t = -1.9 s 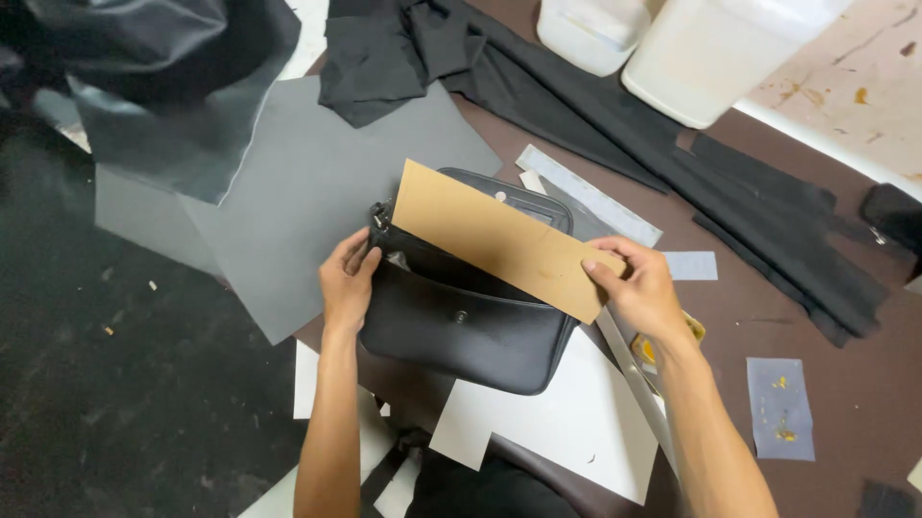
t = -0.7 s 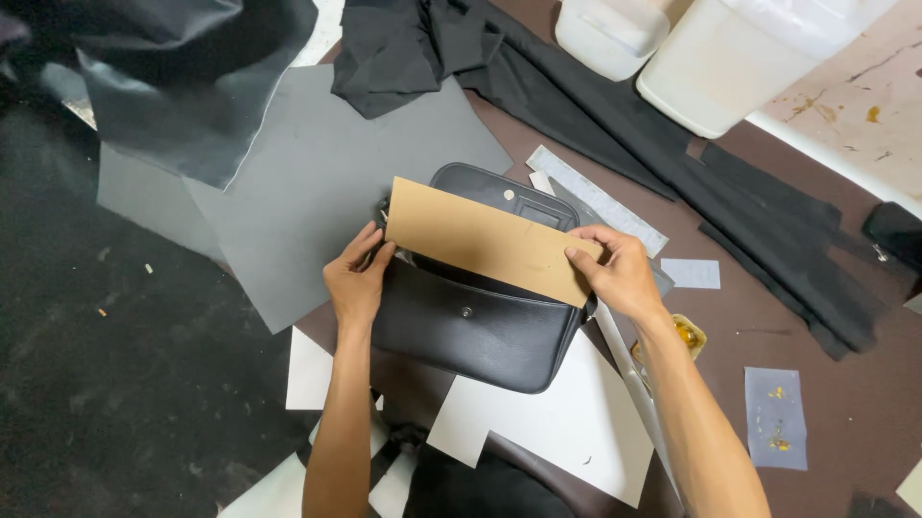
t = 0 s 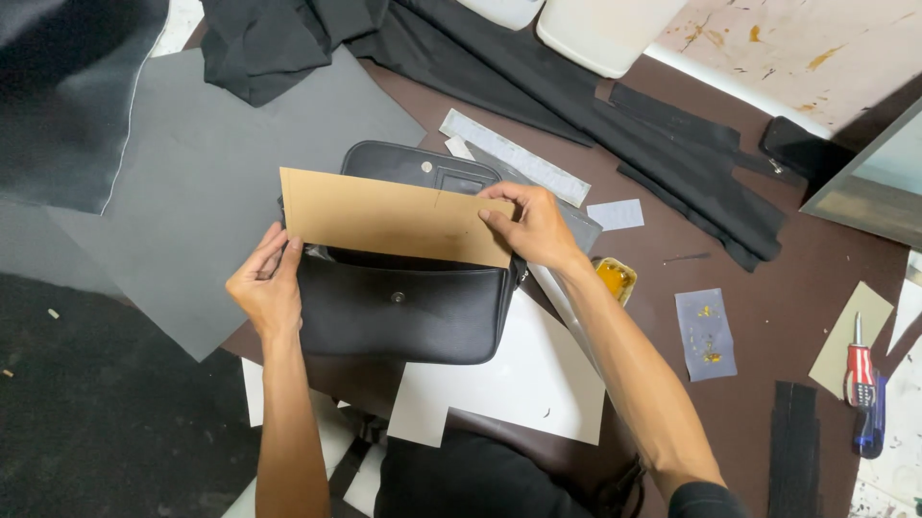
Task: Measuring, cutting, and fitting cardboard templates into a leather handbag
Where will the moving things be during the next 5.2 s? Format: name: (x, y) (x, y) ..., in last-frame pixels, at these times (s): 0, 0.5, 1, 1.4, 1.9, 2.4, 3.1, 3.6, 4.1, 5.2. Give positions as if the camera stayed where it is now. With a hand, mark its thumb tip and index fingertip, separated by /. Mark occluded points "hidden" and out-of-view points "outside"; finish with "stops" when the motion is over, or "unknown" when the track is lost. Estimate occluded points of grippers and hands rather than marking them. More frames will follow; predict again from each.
left hand: (300, 240)/(284, 231) (299, 244)/(279, 235) (316, 237)/(268, 224) (315, 237)/(278, 224) (315, 232)/(277, 222) (318, 232)/(279, 222) (318, 237)/(279, 222) stops
right hand: (487, 221)/(478, 206) (484, 215)/(475, 201) (478, 219)/(470, 204) (479, 217)/(471, 202) (481, 216)/(472, 201) (476, 212)/(467, 198) stops

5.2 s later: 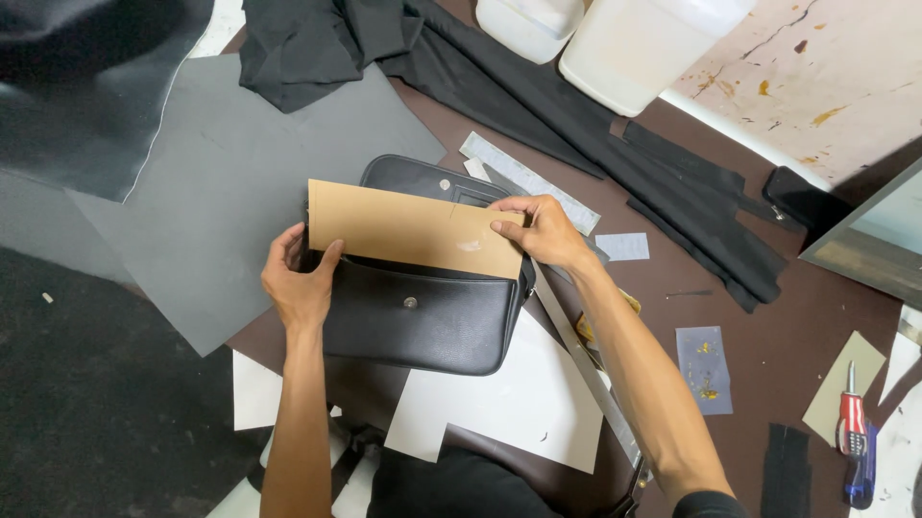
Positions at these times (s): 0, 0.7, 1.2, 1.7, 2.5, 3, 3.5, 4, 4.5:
tan cardboard template: (415, 230) (414, 232) (425, 208) (592, 210) (633, 305) (549, 434) stops
black leather handbag: (415, 288) (415, 290) (416, 288) (414, 296) (416, 318) (416, 315) (415, 323) stops
long steel ruler: (559, 321) (559, 321) (559, 321) (559, 321) (559, 321) (559, 321) (549, 302) (546, 304) (546, 290)
left hand: (344, 243)/(303, 225) (342, 246)/(302, 227) (339, 253)/(302, 228) (352, 306)/(297, 244) (352, 364)/(362, 291) (364, 359)/(371, 287) (364, 375)/(365, 303) stops
right hand: (493, 233)/(484, 217) (493, 233)/(483, 219) (516, 225)/(510, 209) (605, 305)/(619, 296) (639, 394)/(650, 374) (599, 478)/(585, 478) (592, 400)/(604, 382) (588, 402)/(604, 384) (597, 397)/(609, 376)

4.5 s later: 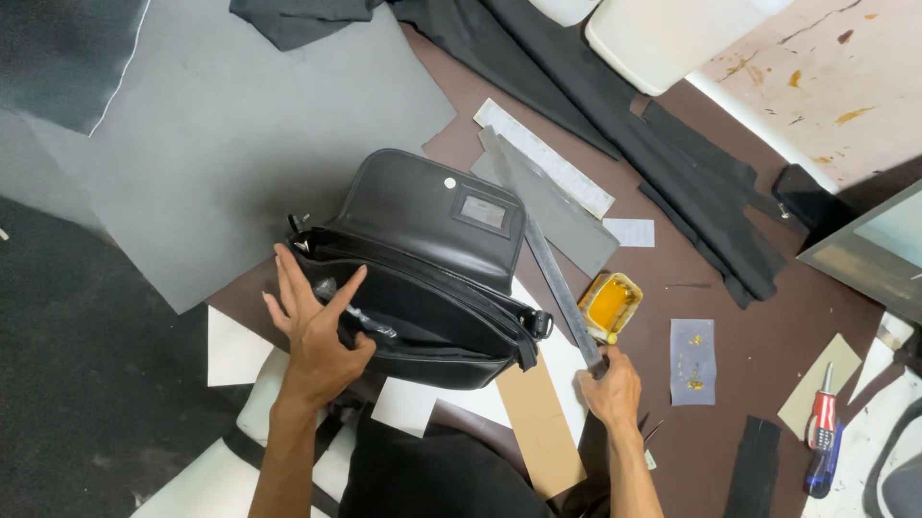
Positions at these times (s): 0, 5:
long steel ruler: (549, 266) (528, 115)
right hand: (586, 376)/(599, 357) outside

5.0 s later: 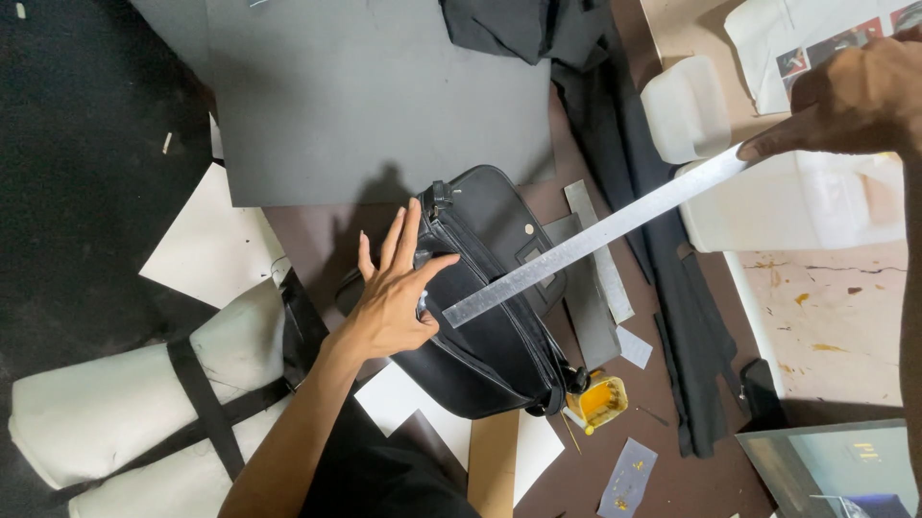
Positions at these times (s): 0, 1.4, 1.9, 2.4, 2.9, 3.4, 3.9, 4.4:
tan cardboard template: (493, 468) (493, 468) (493, 468) (509, 462) (488, 385) (504, 396) (539, 397) (542, 399)
black leather handbag: (473, 309) (475, 152) (501, 184) stops
long steel ruler: (627, 219) (672, 517) outside outside (638, 500) (543, 503) (549, 498) (552, 496)
left hand: (415, 317)/(457, 265) (406, 83)/(395, 76) (502, 376)/(494, 325) (506, 422)/(507, 394) (532, 327)/(538, 299) (504, 373)/(529, 350) (541, 375)/(541, 356) (538, 376)/(543, 355)
right hand: (738, 157)/(816, 137) outside outside outside outside outside outside outside

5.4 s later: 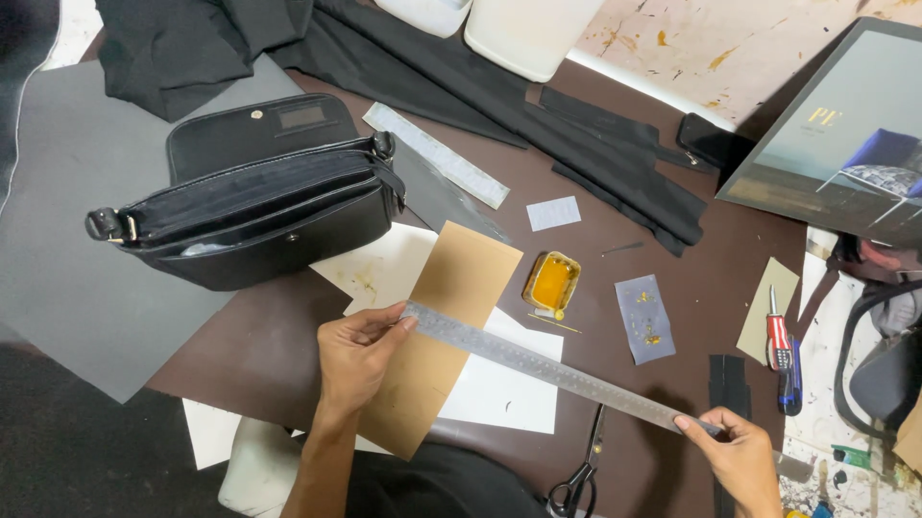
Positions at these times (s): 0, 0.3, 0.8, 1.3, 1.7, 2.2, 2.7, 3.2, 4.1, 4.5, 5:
tan cardboard template: (438, 338) (437, 337) (438, 337) (436, 338) (436, 337) (437, 338) (431, 342) (411, 367) (455, 348) (447, 362) (447, 362)
long steel ruler: (591, 387) (590, 386) (589, 385) (589, 386) (590, 388) (586, 386) (582, 376) (556, 389) (657, 305) (693, 334) (693, 334)
left hand: (412, 323)/(405, 306) (410, 322)/(402, 306) (409, 321)/(402, 306) (408, 321)/(401, 305) (407, 322)/(400, 306) (410, 321)/(404, 306) (408, 325)/(402, 308) (382, 356)/(374, 339) (448, 389)/(440, 389) (300, 348)/(295, 341) (283, 328)/(283, 330)
right hand: (681, 418)/(695, 439) (679, 418)/(689, 436) (676, 417)/(688, 436) (673, 417)/(686, 437) (669, 416)/(681, 435) (670, 417)/(685, 437) (665, 419)/(680, 442) (647, 435)/(668, 459) (660, 411)/(677, 411) (618, 407)/(638, 396) (507, 379)/(519, 360)

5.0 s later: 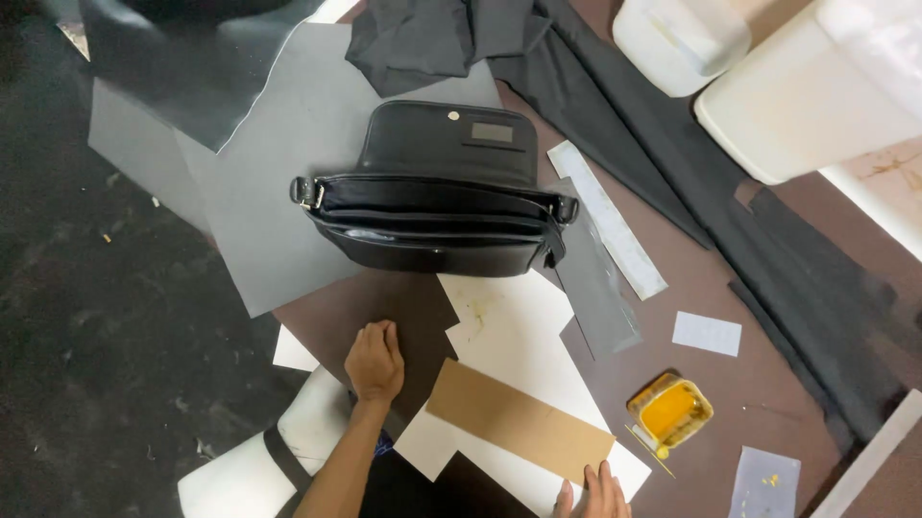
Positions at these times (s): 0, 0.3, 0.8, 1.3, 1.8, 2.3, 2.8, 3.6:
black leather handbag: (435, 213) (435, 213) (435, 213) (435, 213) (435, 213) (432, 223) (409, 246) (416, 238)
left hand: (391, 327)/(390, 326) (388, 328)/(391, 330) (395, 340)/(400, 341) (387, 375)/(388, 376) (339, 307)/(322, 273) (372, 278)/(363, 255) (356, 283)/(335, 280) (360, 279)/(340, 280)

